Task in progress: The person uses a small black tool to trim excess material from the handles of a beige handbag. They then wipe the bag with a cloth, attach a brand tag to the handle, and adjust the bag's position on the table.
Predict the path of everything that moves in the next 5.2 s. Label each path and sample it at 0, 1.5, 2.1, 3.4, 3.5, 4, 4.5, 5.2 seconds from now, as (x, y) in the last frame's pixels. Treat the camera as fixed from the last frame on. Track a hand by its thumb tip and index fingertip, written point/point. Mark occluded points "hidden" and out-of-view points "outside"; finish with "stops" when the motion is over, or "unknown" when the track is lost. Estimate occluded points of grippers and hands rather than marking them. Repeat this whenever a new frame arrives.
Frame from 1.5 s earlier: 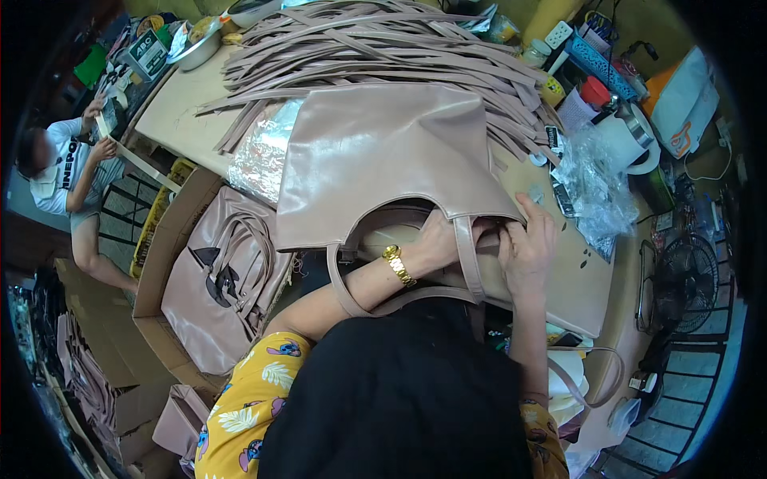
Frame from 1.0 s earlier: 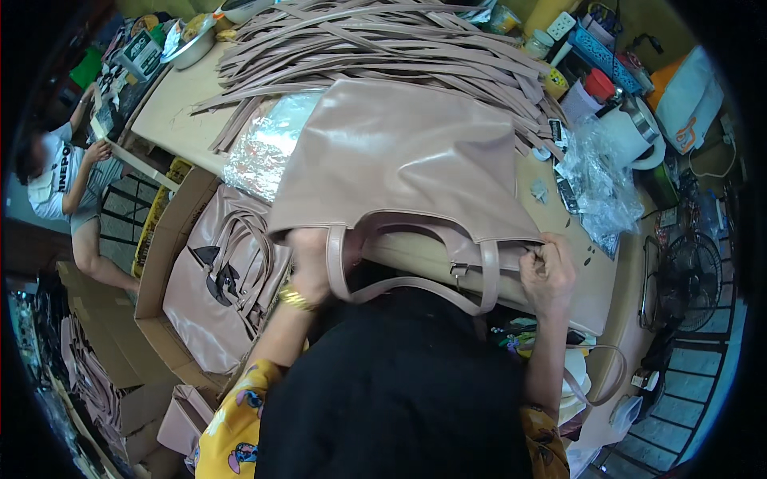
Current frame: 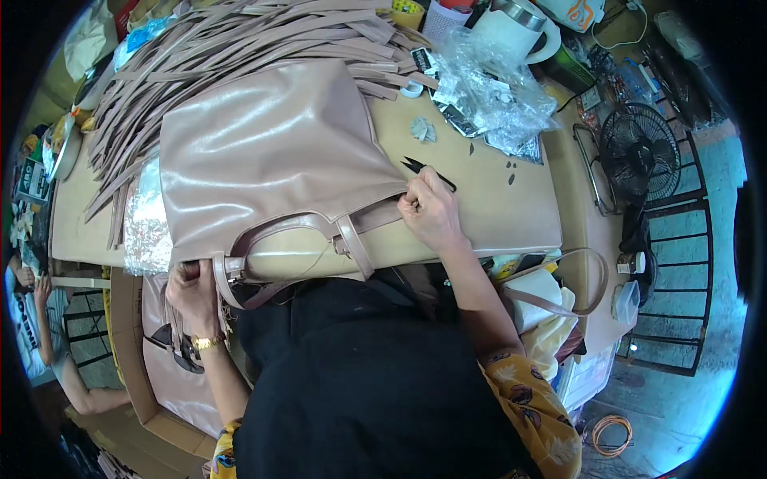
small black thread snips: (428, 172) (388, 195) (409, 174) (426, 201) (426, 201) (426, 177) (420, 181) (407, 182)
left hand: (204, 257)/(197, 267) (369, 194)/(369, 195) (369, 189)/(366, 195) (368, 214)/(368, 188) (367, 210)/(368, 189) (379, 196)/(378, 197) stops
right hand: (408, 196)/(414, 198) (403, 190)/(392, 180) (392, 187)/(386, 176) (401, 195)/(405, 189) (401, 195)/(406, 190) (417, 191)/(414, 169) (416, 192)/(410, 172) (407, 191)/(399, 179)

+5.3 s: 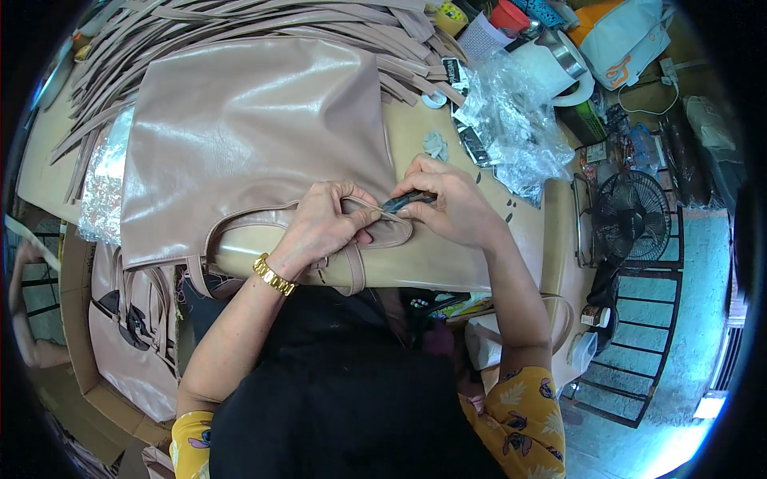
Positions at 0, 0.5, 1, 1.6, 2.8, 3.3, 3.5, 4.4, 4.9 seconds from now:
beige leather handbag: (258, 146) (259, 147) (262, 146) (271, 149) (275, 150) (271, 150) stops
small black thread snips: (409, 200) (405, 200) (414, 193) (419, 222) (412, 213) (408, 221) (405, 220) (393, 219) (404, 205)
left hand: (375, 213)/(371, 211) (375, 214)/(371, 210) (373, 209)/(370, 210) (381, 228)/(385, 222) (371, 214)/(369, 212) (372, 225)/(372, 222) (370, 225)/(369, 221) (371, 220)/(367, 216) (357, 213)/(367, 202)
right hand: (406, 212)/(400, 197) (403, 214)/(394, 198) (400, 213)/(395, 196) (394, 232)/(395, 237) (390, 219)/(392, 219) (409, 234)/(413, 214) (416, 227)/(412, 207) (406, 225)/(409, 208) (383, 215)/(381, 217)

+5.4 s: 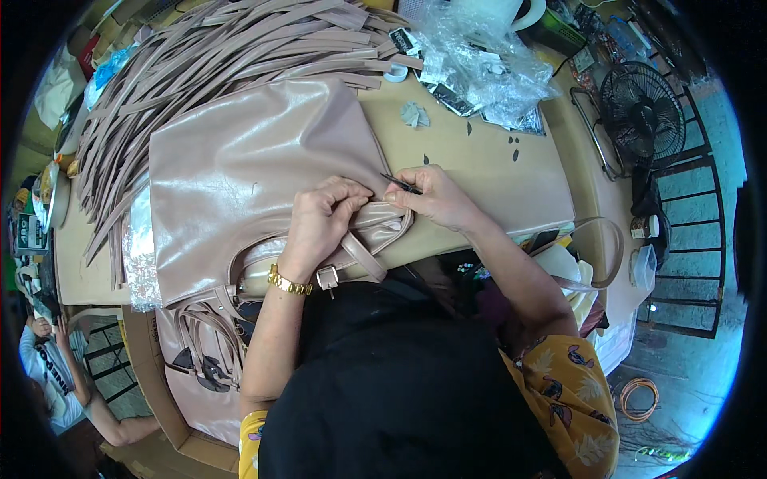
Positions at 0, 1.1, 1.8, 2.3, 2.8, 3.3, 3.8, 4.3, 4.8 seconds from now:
small black thread snips: (404, 184) (394, 198) (401, 137) (406, 181) (424, 189) (420, 206) (420, 215) (393, 198) (390, 204)
left hand: (361, 202)/(365, 193) (365, 203)/(364, 180) (362, 197)/(367, 177) (360, 205)/(368, 180) (337, 231)/(361, 185) (291, 199)/(295, 190) (383, 234)/(373, 226) (387, 232)/(376, 225) (383, 238)/(377, 227)
right hand: (387, 198)/(388, 201) (392, 205)/(388, 191) (378, 168)/(395, 161) (396, 207)/(390, 200) (398, 195)/(399, 192) (399, 219)/(406, 212) (396, 232)/(400, 225) (385, 230)/(393, 225) (398, 234)/(395, 230)

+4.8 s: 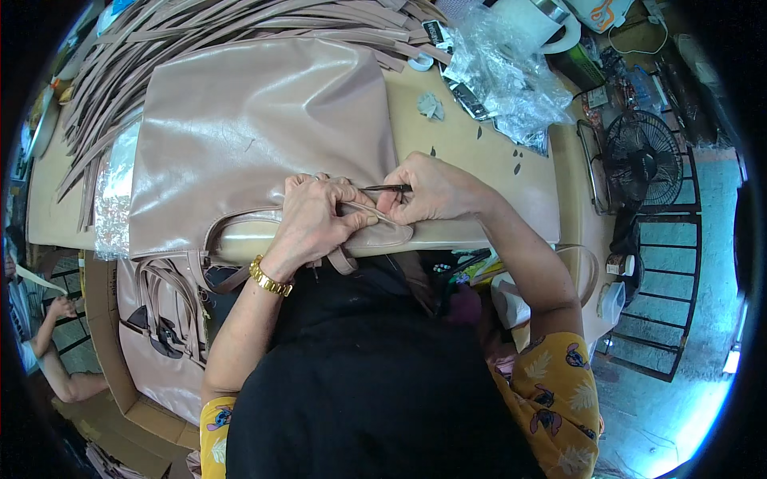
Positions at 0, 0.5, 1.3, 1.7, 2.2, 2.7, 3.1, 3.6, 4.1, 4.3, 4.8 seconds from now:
beige leather handbag: (265, 144) (266, 142) (273, 142) (274, 141) (271, 141) (271, 141) (266, 145) (251, 157) (261, 157) stops
small black thread snips: (389, 188) (389, 189) (381, 185) (387, 171) (374, 178) (362, 180) (374, 126) (344, 299) (365, 134) (365, 145) (324, 147)
left hand: (376, 221)/(370, 209) (370, 221)/(363, 207) (366, 220)/(364, 180) (363, 217)/(354, 171) (365, 222)/(357, 173) (335, 223)/(330, 201) (237, 191)/(240, 201) (177, 269)/(194, 217) (178, 196)/(174, 195) (226, 233)/(216, 215) (260, 206)/(260, 206)
right hand: (393, 220)/(389, 216) (389, 217)/(387, 214) (383, 222)/(371, 212) (377, 215)/(366, 206) (376, 219)/(366, 210) (359, 217)/(353, 207) (342, 144)/(337, 150) (348, 274)/(338, 273) (341, 152)/(345, 162) (338, 160)/(355, 166) (302, 166)/(288, 155)

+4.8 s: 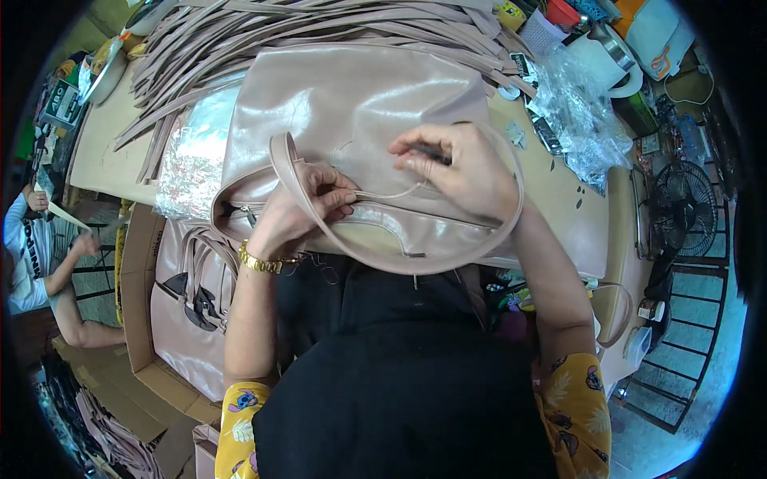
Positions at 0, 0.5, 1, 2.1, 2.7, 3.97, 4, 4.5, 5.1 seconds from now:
small black thread snips: (434, 153) (472, 77) (366, 143) (373, 161) (362, 159) (343, 150) (337, 152) (340, 163) (329, 167)
left hand: (353, 197)/(351, 196) (361, 185)/(357, 189) (364, 201)/(359, 196) (361, 204)/(350, 183) (363, 199)/(346, 173) (291, 194)/(271, 192) (292, 193)/(272, 191) stops
right hand: (411, 166)/(398, 154) (441, 82)/(431, 86) (372, 179)/(378, 171) (384, 190)/(372, 190) (373, 190)/(359, 190) (338, 187)/(335, 181) (336, 191)/(332, 182) (323, 184)/(326, 175) (331, 182)/(335, 180)

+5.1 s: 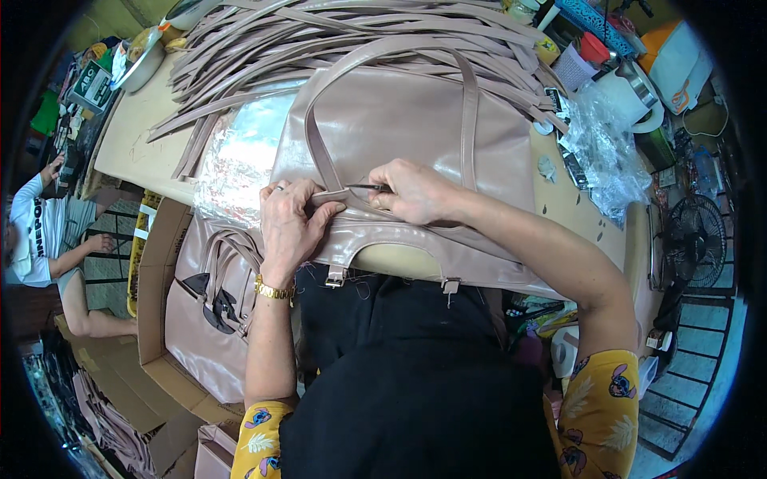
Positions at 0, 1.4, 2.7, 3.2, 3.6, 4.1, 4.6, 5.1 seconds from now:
small black thread snips: (374, 187) (386, 216) (384, 208) (365, 200) (360, 197) (370, 201) (366, 213) (372, 210)
left hand: (340, 207)/(321, 202) (362, 211)/(337, 202) (355, 240)/(339, 223) (350, 233)/(335, 218) stops
right hand: (375, 202)/(378, 200) (390, 227)/(394, 214) (387, 238)/(378, 232) (359, 234)/(360, 226) (353, 229)/(356, 227) (362, 233)/(352, 228) (367, 227)/(364, 220) (373, 224)/(375, 213)

